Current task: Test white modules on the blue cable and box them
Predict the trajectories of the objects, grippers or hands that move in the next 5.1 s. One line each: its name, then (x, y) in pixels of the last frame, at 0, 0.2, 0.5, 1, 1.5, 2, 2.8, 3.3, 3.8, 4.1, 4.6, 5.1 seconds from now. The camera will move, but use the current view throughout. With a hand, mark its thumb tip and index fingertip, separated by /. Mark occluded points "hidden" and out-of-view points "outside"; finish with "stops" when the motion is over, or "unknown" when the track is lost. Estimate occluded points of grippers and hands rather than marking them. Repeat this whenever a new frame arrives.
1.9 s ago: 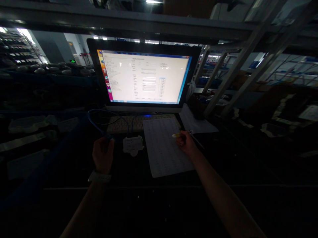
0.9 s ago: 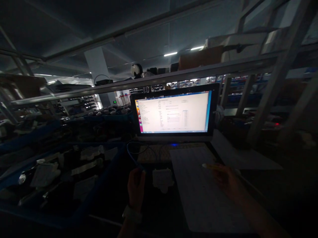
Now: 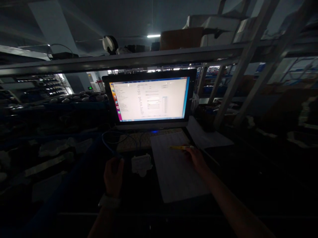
yellow marker pen: (181, 147) (178, 150) (175, 151) (174, 152) (174, 157) (181, 149) (178, 157) (178, 158) (182, 152) (174, 154) (171, 156) (177, 152)
right hand: (185, 147)/(183, 147) (181, 150)/(179, 150) (178, 152)/(176, 150) (178, 153)/(175, 151) (179, 151)/(177, 155) (186, 146)/(183, 150) (178, 153)/(179, 156) (177, 154)/(179, 156) (182, 148)/(179, 150) (164, 154)/(168, 157) (163, 158)/(167, 161) (170, 148)/(172, 152)

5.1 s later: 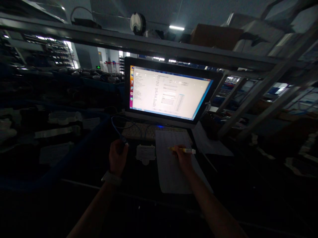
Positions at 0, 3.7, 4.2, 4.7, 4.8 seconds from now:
yellow marker pen: (182, 150) (189, 160) stops
white module: hidden (292, 159) (136, 158) (148, 158) (148, 158)
left hand: (127, 145)/(122, 140) (141, 173)/(144, 163) (127, 175)/(126, 162) (143, 171)/(146, 160) (143, 169)/(146, 160)
right hand: (176, 145)/(176, 149) (262, 160)/(270, 148) (152, 162)/(142, 167) (179, 149)/(177, 142) (188, 146)/(189, 139)

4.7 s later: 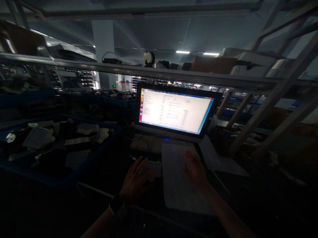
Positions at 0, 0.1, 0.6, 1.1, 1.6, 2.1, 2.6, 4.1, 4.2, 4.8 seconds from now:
white module: (154, 169) (154, 169) (154, 159) stops
left hand: (148, 182)/(152, 171) (149, 180)/(152, 171) (150, 167)/(152, 160) stops
right hand: (184, 163)/(182, 155) (194, 160)/(194, 153) (232, 163)/(229, 169) (233, 166)/(231, 172) (232, 165)/(229, 173) stops

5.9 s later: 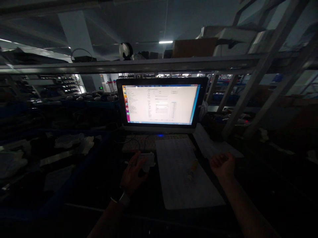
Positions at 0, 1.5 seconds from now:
left hand: (146, 171)/(145, 158) (138, 157)/(133, 150)

